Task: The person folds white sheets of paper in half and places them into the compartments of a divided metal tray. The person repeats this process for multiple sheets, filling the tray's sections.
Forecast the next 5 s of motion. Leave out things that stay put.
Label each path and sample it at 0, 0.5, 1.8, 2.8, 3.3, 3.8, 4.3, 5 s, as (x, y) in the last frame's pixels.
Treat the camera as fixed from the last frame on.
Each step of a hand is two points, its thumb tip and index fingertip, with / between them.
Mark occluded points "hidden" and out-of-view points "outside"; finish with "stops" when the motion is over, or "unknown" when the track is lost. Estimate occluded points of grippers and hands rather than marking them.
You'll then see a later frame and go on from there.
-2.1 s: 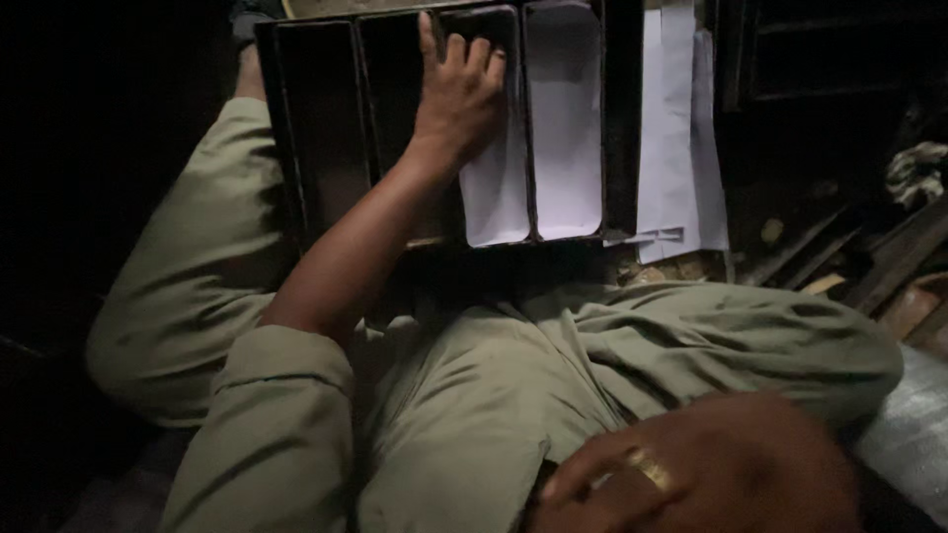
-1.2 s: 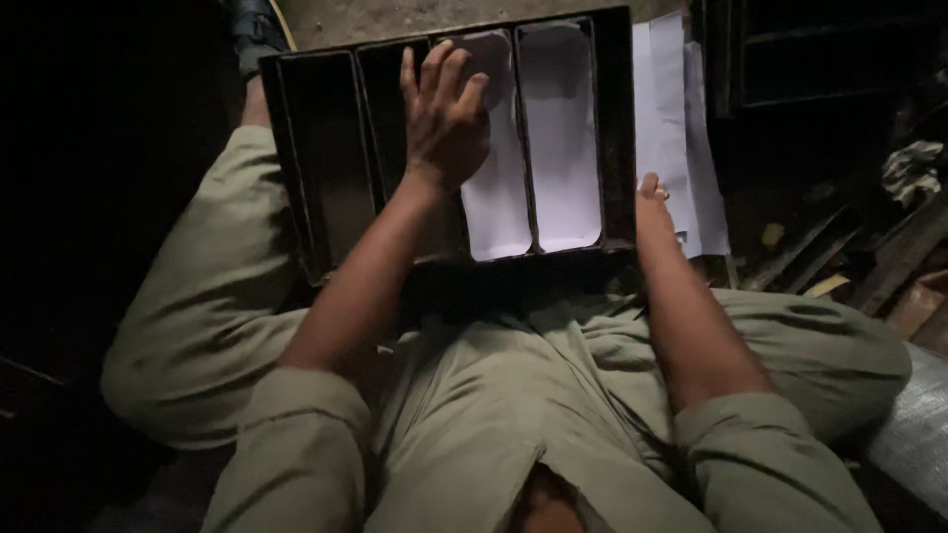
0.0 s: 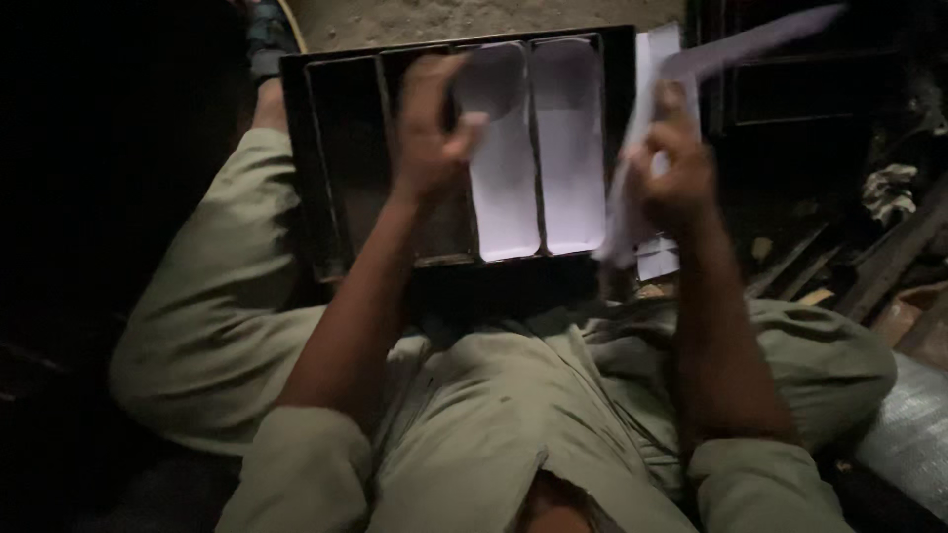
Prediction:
white paper sheet: (659, 111) (513, 186) (426, 176) (421, 163) (433, 174) (433, 173) (434, 164) (434, 164)
left hand: (482, 117)/(463, 55) (470, 126)/(480, 116) (399, 45)/(404, 15) (432, 140)/(425, 130) (435, 108)/(431, 108) (434, 115)/(417, 122) (422, 117)/(417, 123) (425, 106)/(421, 108)
right hand: (633, 144)/(651, 160) (575, 147)/(596, 118) (473, 287)/(468, 218) (430, 280)/(427, 240) (538, 194)/(523, 167) (633, 189)/(647, 179) (635, 190)/(638, 195) (652, 193)/(660, 194)

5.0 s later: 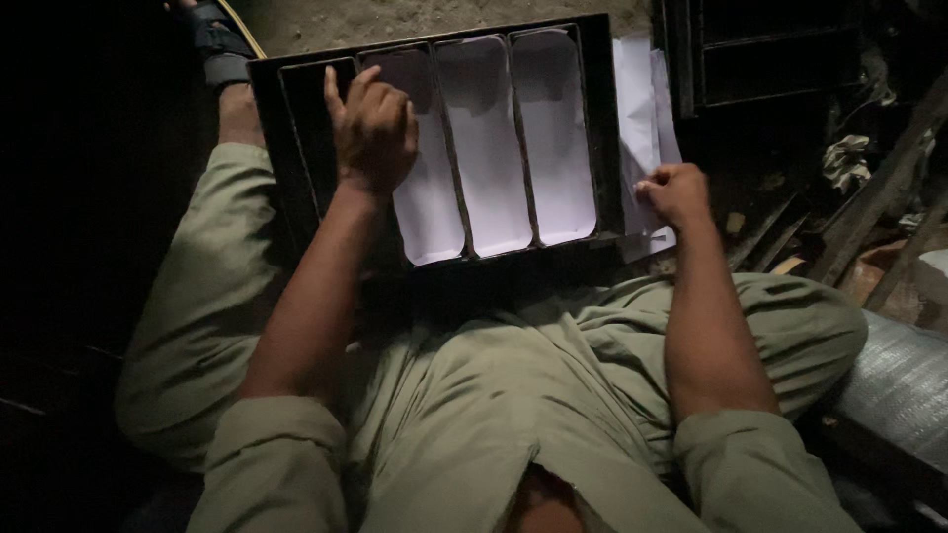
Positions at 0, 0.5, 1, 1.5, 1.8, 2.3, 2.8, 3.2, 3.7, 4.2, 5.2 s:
white paper sheet: (640, 141) (637, 117) (458, 170) (408, 224) (404, 231) (385, 208) (363, 208) (353, 193) (365, 198) (360, 180) (360, 180)
left hand: (405, 105)/(401, 107) (283, 189)/(269, 160) (431, 171)/(419, 130) (366, 132)/(375, 121) (382, 121)/(380, 123) (310, 82)/(316, 80) (339, 249)/(362, 215) (391, 283)/(375, 277) (371, 153)/(357, 117) (323, 170)/(313, 133) (284, 148)/(253, 135)
right hand: (631, 177)/(638, 177) (647, 135)/(649, 153) (436, 289)/(434, 272) (455, 142)/(450, 144) (442, 136)/(418, 132) (444, 247)/(444, 178) (480, 287)/(439, 252) (412, 313)/(428, 289) (396, 317)/(382, 277) (501, 214)/(488, 186) (740, 88)/(727, 83)

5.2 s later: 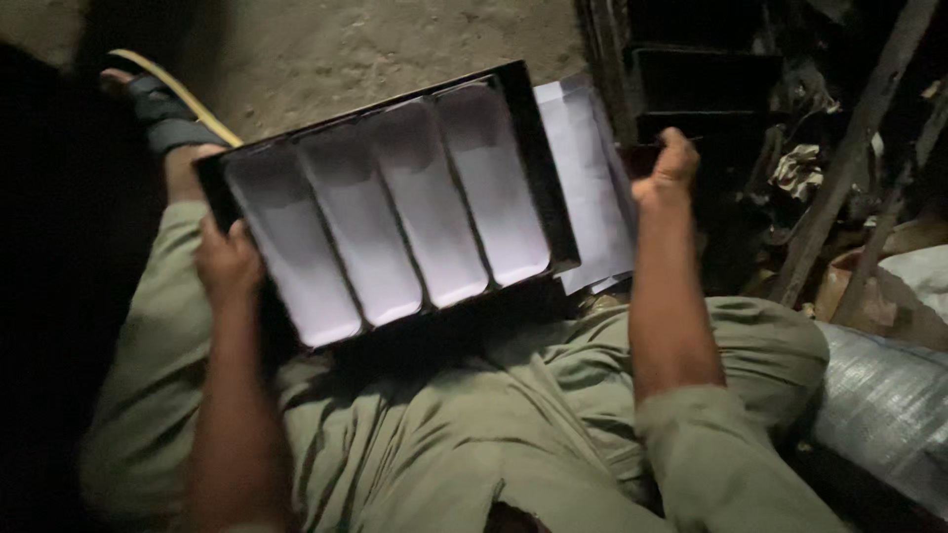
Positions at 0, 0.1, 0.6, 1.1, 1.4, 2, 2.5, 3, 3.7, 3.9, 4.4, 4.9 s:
dark four-compartment metal tray: (704, 81) (684, 89) (413, 205) (380, 204) (382, 203) (384, 206) (376, 214) stops
white paper sheet: (585, 181) (585, 181) (585, 181) (585, 181) (585, 181) (585, 181) (585, 181) (580, 177) (534, 252) (531, 272) (515, 306) (505, 216)
left hand: (240, 221)/(211, 212) (236, 205)/(209, 201) (145, 282)/(196, 235) (194, 243)/(195, 207) (201, 231)/(192, 203) (210, 236)/(194, 205) (193, 234)/(198, 256) (169, 242)/(162, 231) (472, 161)/(477, 152) (477, 173)/(494, 159) (547, 195)/(557, 188) (462, 51)/(467, 46)
right hand: (670, 117)/(659, 112) (672, 136)/(648, 128) (613, 238)/(607, 222) (511, 293)/(501, 306) (390, 483)/(396, 416) outside/(454, 519) (562, 237)/(568, 222) (570, 226)/(582, 223) (550, 238)/(572, 196) (567, 184)/(563, 182) (561, 211)/(556, 195) (548, 294)/(545, 227)

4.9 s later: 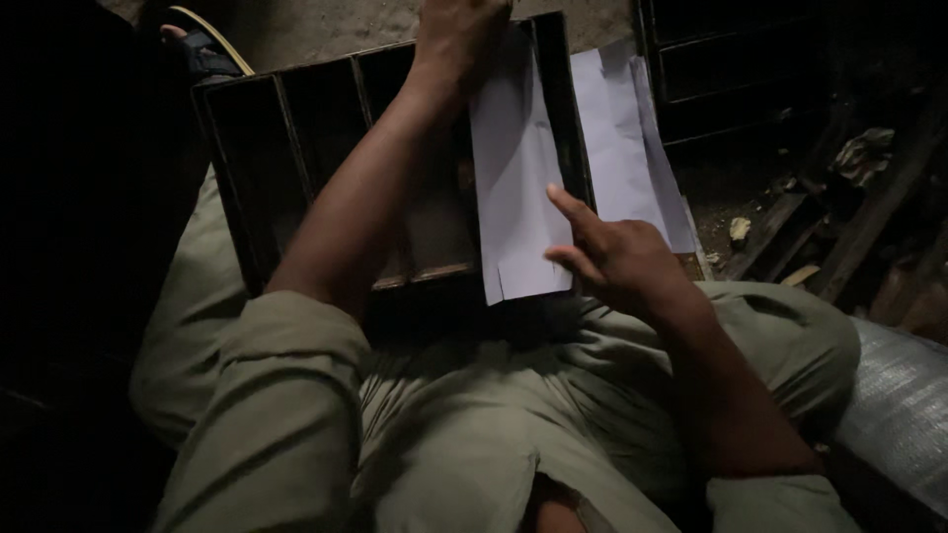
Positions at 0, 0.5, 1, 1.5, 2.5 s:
white paper sheet: (518, 175) (514, 156) (518, 158) (514, 144) (514, 144)
left hand: (492, 7)/(497, 1) (511, 249)/(506, 241) (511, 118)/(505, 98) (510, 197)/(502, 183) (516, 213)/(505, 195)
right hand: (556, 257)/(556, 186) (562, 267)/(552, 251) (519, 286)/(519, 250) (623, 158)/(618, 145) (611, 166)/(623, 161)

